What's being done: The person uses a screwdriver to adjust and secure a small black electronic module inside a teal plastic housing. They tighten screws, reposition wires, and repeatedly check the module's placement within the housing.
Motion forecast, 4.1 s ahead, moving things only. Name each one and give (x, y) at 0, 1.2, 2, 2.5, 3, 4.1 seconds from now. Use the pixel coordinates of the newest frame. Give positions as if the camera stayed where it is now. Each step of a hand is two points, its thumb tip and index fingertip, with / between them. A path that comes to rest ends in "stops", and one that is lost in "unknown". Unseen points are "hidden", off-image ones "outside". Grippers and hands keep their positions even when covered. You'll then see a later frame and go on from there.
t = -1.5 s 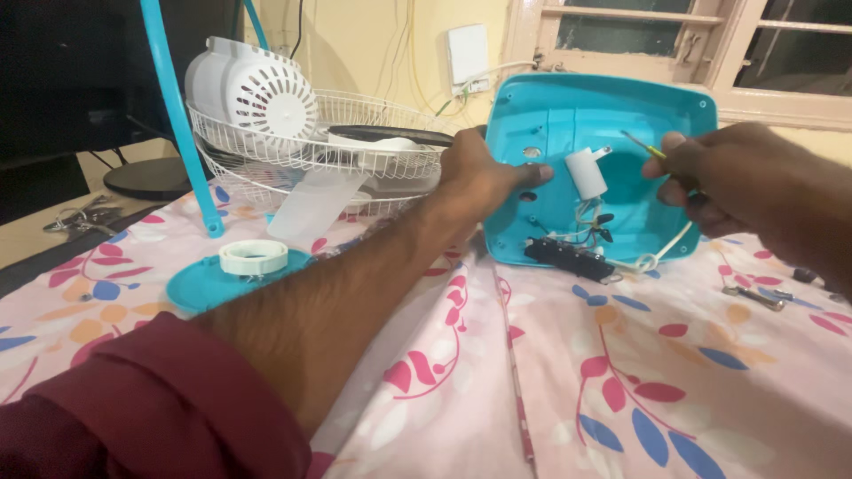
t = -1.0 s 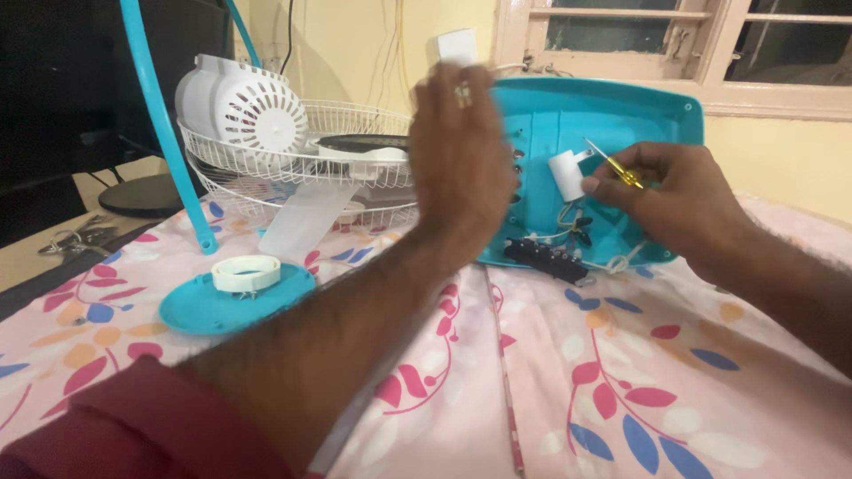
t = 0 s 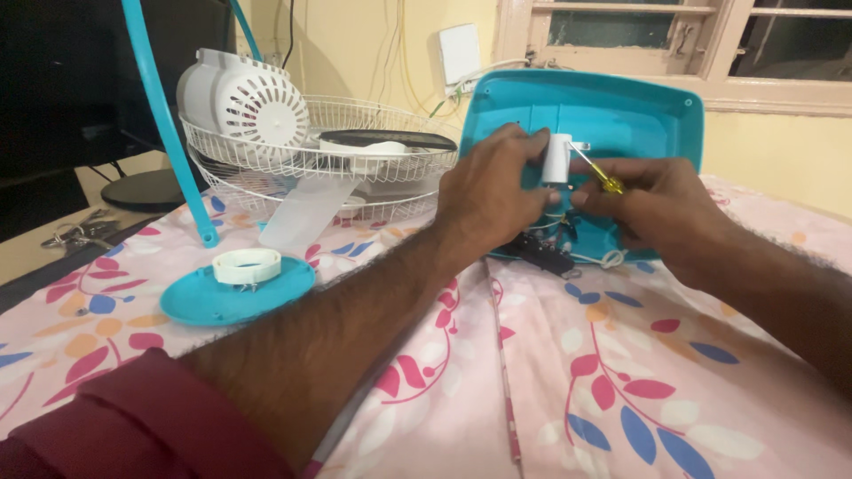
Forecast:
yellow-handled screwdriver: (600, 174) (625, 161) (637, 153) (608, 150) (614, 145) hidden
white cylindrical capacitor: (556, 160) (562, 161) (571, 159) (571, 170) stops
left hand: (554, 199)/(549, 138) (549, 191)/(541, 122) (558, 190)/(559, 129) (512, 164)/(562, 107) (500, 160)/(555, 111) (495, 126)/(543, 79)
right hand: (579, 202)/(572, 175) (637, 170)/(646, 159) (643, 157)/(664, 149) (620, 154)/(655, 145) (623, 138)/(645, 167) (626, 141)/(659, 162)

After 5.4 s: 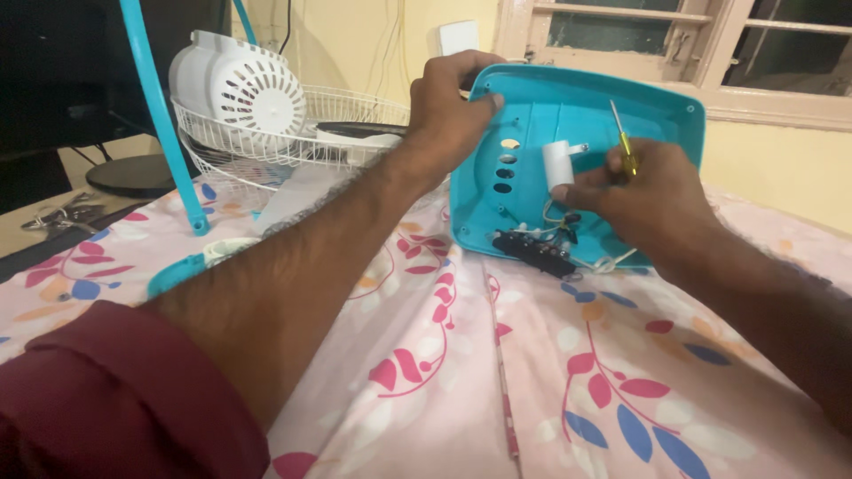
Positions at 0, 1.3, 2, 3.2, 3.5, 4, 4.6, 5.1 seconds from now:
yellow-handled screwdriver: (624, 144) (574, 211) (581, 214) (633, 173) (582, 192) (624, 154) (584, 195) (526, 205)
black push-button switch module: (534, 253) (534, 253) (533, 244) (517, 153) (513, 165) (514, 170) (505, 151) (508, 146)
left hand: (495, 99)/(502, 67) (499, 114)/(484, 88) (495, 88)/(472, 47) (501, 173)/(551, 132) (487, 196)/(529, 148) (485, 206)/(526, 165) (481, 177)/(529, 127) (481, 180)/(527, 115)
right hand: (560, 195)/(606, 187) (541, 279)/(581, 264) (558, 271)/(557, 236) (590, 203)/(585, 201) (539, 236)/(559, 197) (584, 205)/(589, 196) (545, 209)/(604, 226) (505, 225)/(519, 213)

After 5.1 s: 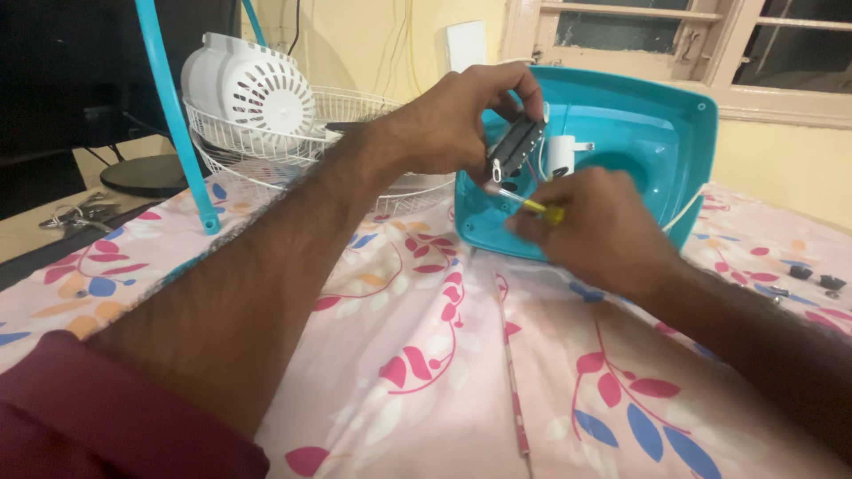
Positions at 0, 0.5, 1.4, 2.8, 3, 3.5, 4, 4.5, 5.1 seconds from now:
yellow-handled screwdriver: (532, 205) (525, 233) (629, 141) (613, 144) (629, 137) (642, 132) (634, 135) (617, 143) (595, 150)
black push-button switch module: (514, 146) (509, 148) (515, 161) (503, 162) (535, 130) (528, 141) (531, 130) (533, 132) (543, 140)
left hand: (488, 181)/(534, 116) (487, 193)/(512, 123) (536, 116)/(513, 183) (552, 120)/(486, 180) (560, 156)/(512, 171) (553, 177)/(539, 150) (549, 168)/(539, 137) (551, 170)/(530, 122) (563, 176)/(554, 155)
right hand: (511, 226)/(526, 214) (504, 252)/(518, 238) (560, 173)/(567, 157) (566, 185)/(557, 181) (571, 175)/(565, 166) (578, 182)/(591, 160) (567, 191)/(579, 167) (562, 194)/(564, 178) (558, 197)/(560, 197)

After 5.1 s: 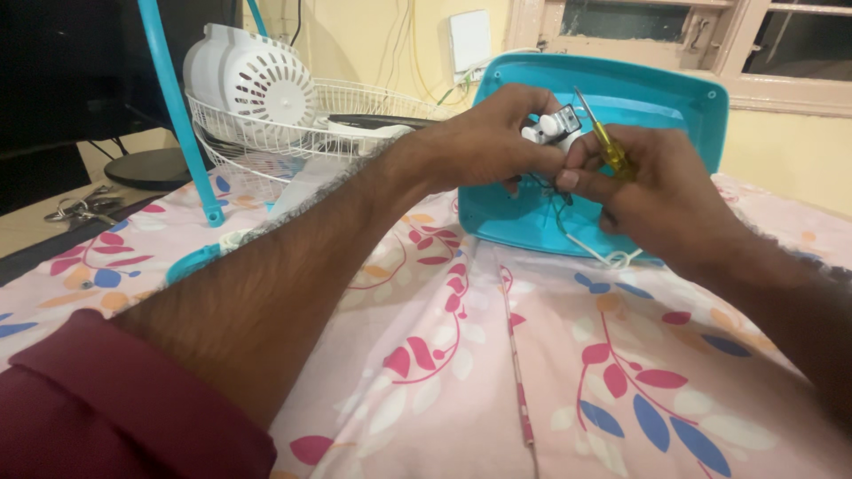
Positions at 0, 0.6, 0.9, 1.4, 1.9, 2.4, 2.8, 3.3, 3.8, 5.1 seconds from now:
yellow-handled screwdriver: (604, 137) (624, 127) (627, 131) (628, 142) (621, 153) (633, 126) (632, 124) (628, 143) (627, 148) (634, 137)
left hand: (572, 165)/(563, 143) (566, 154)/(563, 137) (576, 152)/(563, 131) stops
right hand: (565, 185)/(568, 185) (572, 170)/(575, 159) (589, 154)/(580, 155) (593, 167)/(592, 152) (591, 155)/(580, 171) (587, 158)/(592, 138) (585, 156)/(595, 138) (596, 169)/(604, 164) (595, 161)/(603, 155) (603, 160)/(609, 160)

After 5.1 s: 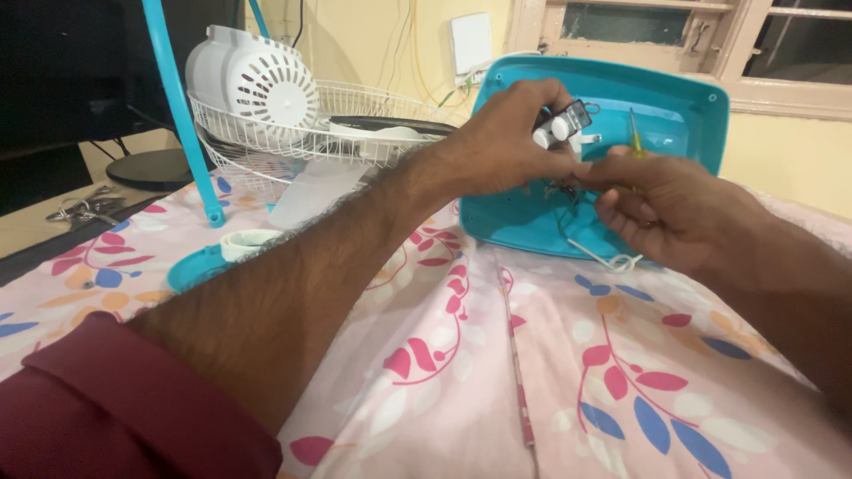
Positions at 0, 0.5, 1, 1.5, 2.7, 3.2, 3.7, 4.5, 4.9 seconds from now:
yellow-handled screwdriver: (636, 141) (653, 138) (644, 136) (633, 130) (637, 122) (628, 122) (612, 135) (607, 131) (630, 118)
black push-button switch module: (562, 126) (571, 133) (537, 125) (538, 124) (542, 127) (541, 122) (539, 123) (533, 123) (521, 147)
left hand: (583, 168)/(570, 131) (586, 165)/(578, 128) (586, 127)/(554, 144) (573, 150)/(571, 145) (574, 144)/(540, 170) (577, 146)/(552, 165) (570, 142)/(548, 166) (570, 132)/(553, 158) (563, 45)/(538, 147)
right hand: (604, 163)/(611, 164) (598, 168)/(612, 155) (596, 158)/(589, 147) (592, 153)/(579, 151) (589, 163)/(589, 133) (587, 159)/(576, 147) (581, 158)/(593, 150) (574, 158)/(576, 153) (578, 146)/(580, 142)

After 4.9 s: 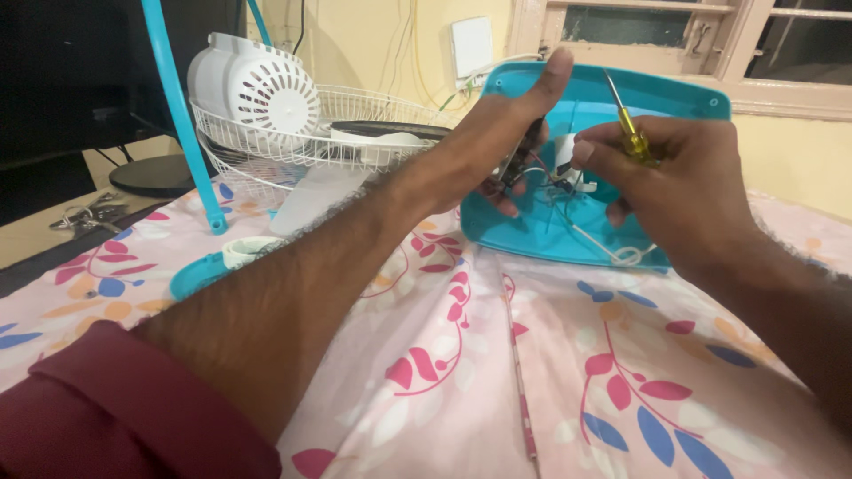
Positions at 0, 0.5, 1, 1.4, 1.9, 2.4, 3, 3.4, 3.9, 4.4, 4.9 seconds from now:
yellow-handled screwdriver: (627, 124) (625, 118) (598, 129) (598, 132) (599, 130) (602, 131) (603, 131) (601, 132) (608, 125) (597, 127) (607, 122)
left hand: (559, 54)/(537, 153) (551, 44)/(553, 142) (571, 58)/(552, 152) (568, 58)/(556, 148) (572, 59)/(556, 150) (570, 53)/(560, 148) (574, 58)/(557, 149) (574, 61)/(555, 156) (566, 70)/(551, 163) (557, 74)/(548, 168) (554, 72)/(546, 167)
right hand: (576, 153)/(578, 148) (574, 149)/(572, 147) (563, 147)/(558, 149) (562, 151)/(558, 154) (564, 151)/(561, 154) (564, 152)/(557, 156) (565, 150)/(562, 155) (564, 155)/(560, 162) (566, 161)/(575, 140) (561, 167)/(556, 152) (571, 162)/(576, 151)

